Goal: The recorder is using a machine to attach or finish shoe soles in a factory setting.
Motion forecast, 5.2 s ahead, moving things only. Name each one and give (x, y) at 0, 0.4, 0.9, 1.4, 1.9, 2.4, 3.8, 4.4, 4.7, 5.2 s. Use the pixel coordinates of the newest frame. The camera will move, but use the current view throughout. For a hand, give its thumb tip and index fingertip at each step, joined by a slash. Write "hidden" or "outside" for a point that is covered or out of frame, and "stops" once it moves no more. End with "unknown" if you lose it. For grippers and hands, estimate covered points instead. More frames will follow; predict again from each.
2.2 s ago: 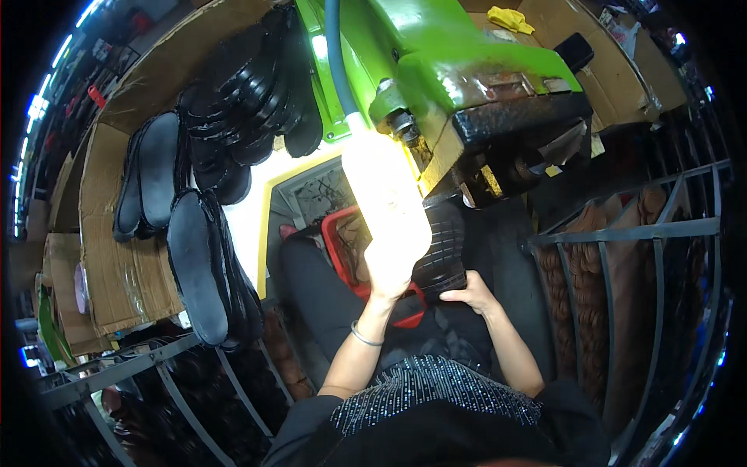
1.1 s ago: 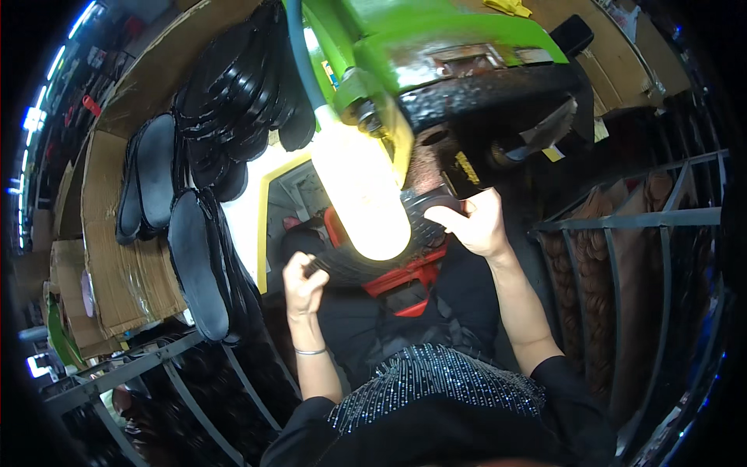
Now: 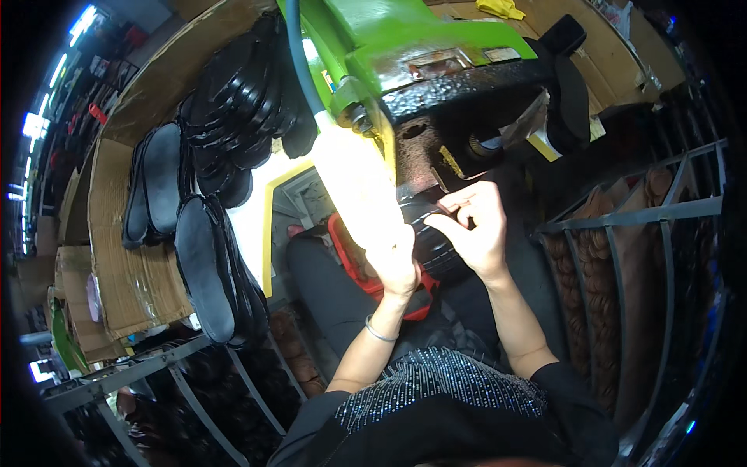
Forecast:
black shoe sole: (430, 239) (530, 246) (578, 106) stops
black shoe sole: (203, 269) (203, 269) (207, 255) (398, 268) (449, 242) (495, 213) (442, 231) (449, 216) (380, 245) (423, 236)
left hand: (404, 225)/(390, 206) (368, 269)/(344, 230) (234, 315)/(207, 300) (394, 286)/(333, 266) (431, 211)/(418, 208) (437, 224)/(417, 212) (419, 219)/(408, 205) (382, 244)/(365, 228) (330, 272)/(316, 267) (433, 279)/(430, 267)
right hand: (434, 216)/(457, 199) (563, 251)/(575, 234) (581, 150)/(589, 140) (437, 298)/(435, 248) (448, 304)/(446, 277) (561, 207)/(572, 185) (442, 257)/(441, 236) (506, 188)/(510, 176) (438, 213)/(440, 187) (415, 221)/(426, 200)

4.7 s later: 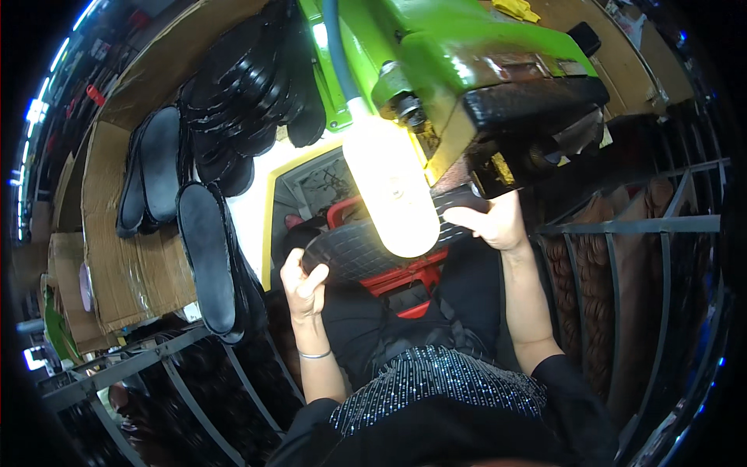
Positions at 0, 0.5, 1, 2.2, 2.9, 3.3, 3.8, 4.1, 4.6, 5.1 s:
black shoe sole: (385, 242) (427, 233) (568, 78) hidden hidden hidden hidden hidden hidden hidden
two stacks of black soles: (586, 111) (586, 111) (586, 111) (596, 138) (607, 296) (646, 290) (624, 251) (640, 256) stops
two stacks of black soles: (475, 59) (475, 59) (475, 59) (475, 59) (475, 59) (475, 59) (475, 59) (475, 59) (484, 58) (504, 81)
left hand: (330, 266)/(316, 261) (433, 276)/(431, 264) (418, 244)/(416, 236) (532, 134)/(528, 129) (556, 283)/(558, 265) (626, 272)/(624, 268) (626, 241)/(624, 232) (589, 236)/(584, 217) (432, 69)/(406, 70) (477, 100)/(445, 87)
right hand: (449, 211)/(452, 185) (426, 219)/(437, 197) (572, 123)/(578, 112) (570, 153)/(573, 157) (570, 316)/(580, 312) (634, 307)/(636, 303) (630, 262)/(624, 263) (641, 276)/(635, 274) (495, 74)/(503, 78) (527, 112)/(527, 107)

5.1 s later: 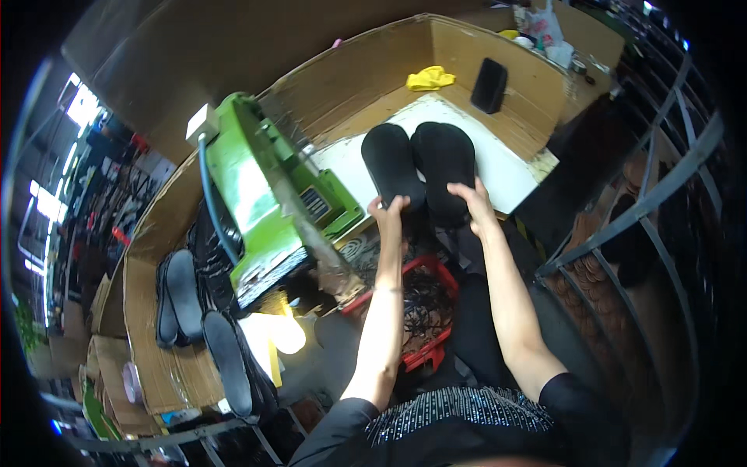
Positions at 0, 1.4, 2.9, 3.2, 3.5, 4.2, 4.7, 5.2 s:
two stacks of black soles: (420, 170) (645, 298) hidden hidden hidden hidden hidden hidden
black shoe sole: (229, 364) hidden (229, 367) (255, 406) (380, 358) (422, 319) (411, 318) (432, 312)
left hand: (404, 199)/(381, 194) (646, 284)/(642, 281) (258, 396)/(242, 394) (272, 417)/(257, 417) (361, 357)/(330, 348) (386, 313)/(373, 304) (385, 308)/(376, 318) (388, 316)/(376, 304)
right hand: (452, 187)/(457, 179) (656, 304)/(651, 301) (494, 291)/(494, 283) (427, 338)/(422, 311) (420, 378)/(410, 367) (469, 342)/(465, 318) (437, 355)/(433, 333) (487, 327)/(485, 298)

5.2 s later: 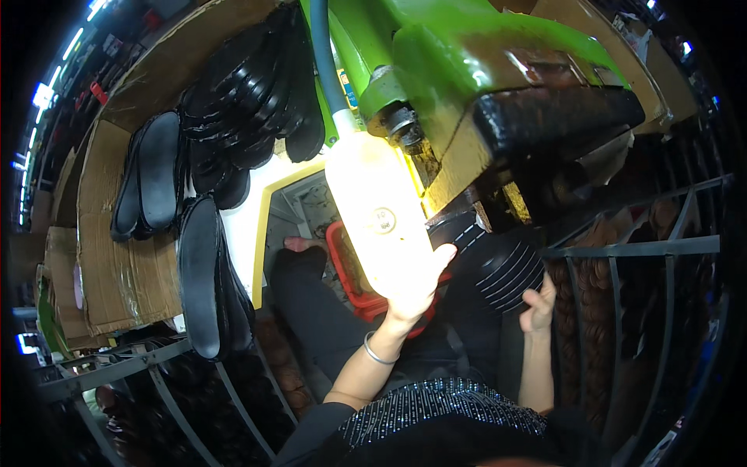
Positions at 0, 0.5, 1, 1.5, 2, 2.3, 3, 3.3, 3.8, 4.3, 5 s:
black shoe sole: (490, 259) (494, 237) (410, 259) (434, 253) (460, 285) (536, 247) (476, 263) (455, 231) (416, 256) (434, 249) (465, 232)
left hand: (444, 248)/(431, 229) (426, 258)/(403, 237) (343, 292)/(323, 265) (410, 262)/(409, 245) (275, 258)/(293, 279) (316, 275)/(316, 289) (442, 292)/(419, 258) (421, 248)/(397, 235) (370, 271)/(354, 277) (425, 248)/(412, 237) (409, 253)/(388, 228)
right hand: (526, 295)/(530, 262) (560, 221)/(563, 197) (478, 228)/(488, 200) (443, 232)/(464, 197) (489, 279)/(509, 246) (609, 222)/(610, 208) (542, 231)/(548, 206) (511, 208)/(513, 189) (449, 225)/(464, 207) (426, 288)/(426, 256) (536, 181)/(536, 160)

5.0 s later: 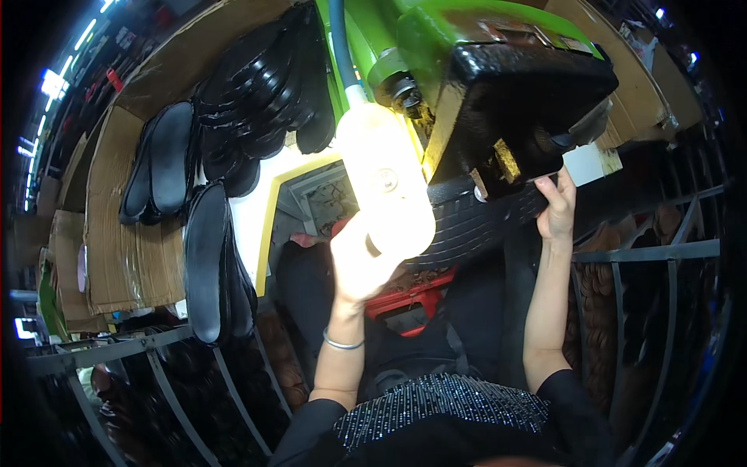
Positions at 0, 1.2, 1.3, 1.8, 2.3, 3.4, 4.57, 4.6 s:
black shoe sole: (467, 224) (453, 245) (465, 244) (461, 255) (504, 78) hidden hidden hidden
black shoe sole: (205, 263) (205, 263) (205, 263) (205, 263) (206, 248) (446, 270) (383, 250) (384, 252)
left hand: (411, 241)/(392, 216) (433, 238)/(423, 220) (430, 239)/(420, 220) (432, 287)/(436, 270) (233, 313)/(193, 290) (451, 236)/(437, 225) (317, 246)/(309, 229) (317, 252)/(310, 236)
right hand: (537, 176)/(538, 157) (476, 280)/(479, 269) (502, 264)/(507, 254) (509, 232)/(516, 197) (519, 105)/(525, 90) (431, 311)/(434, 296) (464, 222)/(472, 191) (455, 225)/(465, 195)

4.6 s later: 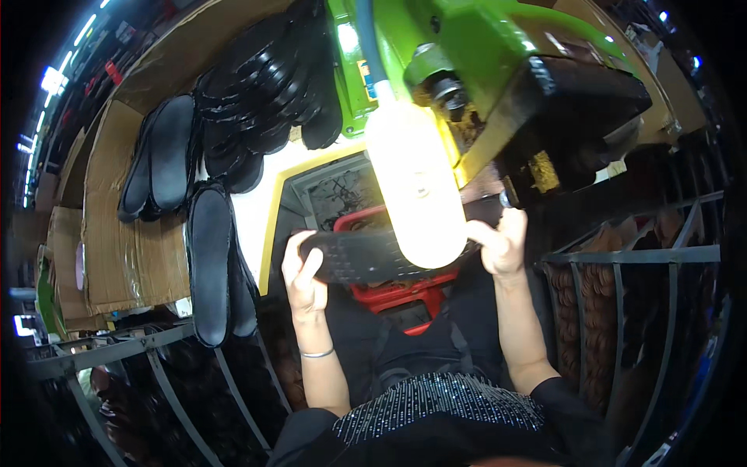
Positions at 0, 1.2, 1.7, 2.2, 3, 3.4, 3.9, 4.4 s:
black shoe sole: (394, 252) (473, 228) (416, 245) (603, 171) (538, 213) (459, 258) (456, 232) (564, 153)
left hand: (323, 251)/(316, 234) (385, 252)/(369, 236) (376, 292)/(368, 282) (366, 359)/(348, 374) (380, 389)/(367, 398) (386, 331)/(377, 334) (433, 234)/(424, 232) (230, 303)/(197, 293)
right hand: (465, 225)/(476, 194) (528, 202)/(534, 186) (425, 234)/(457, 204) (569, 206)/(596, 192) (533, 227)/(549, 214) (473, 257)/(481, 236) (462, 225)/(471, 213) (554, 200)/(568, 188)

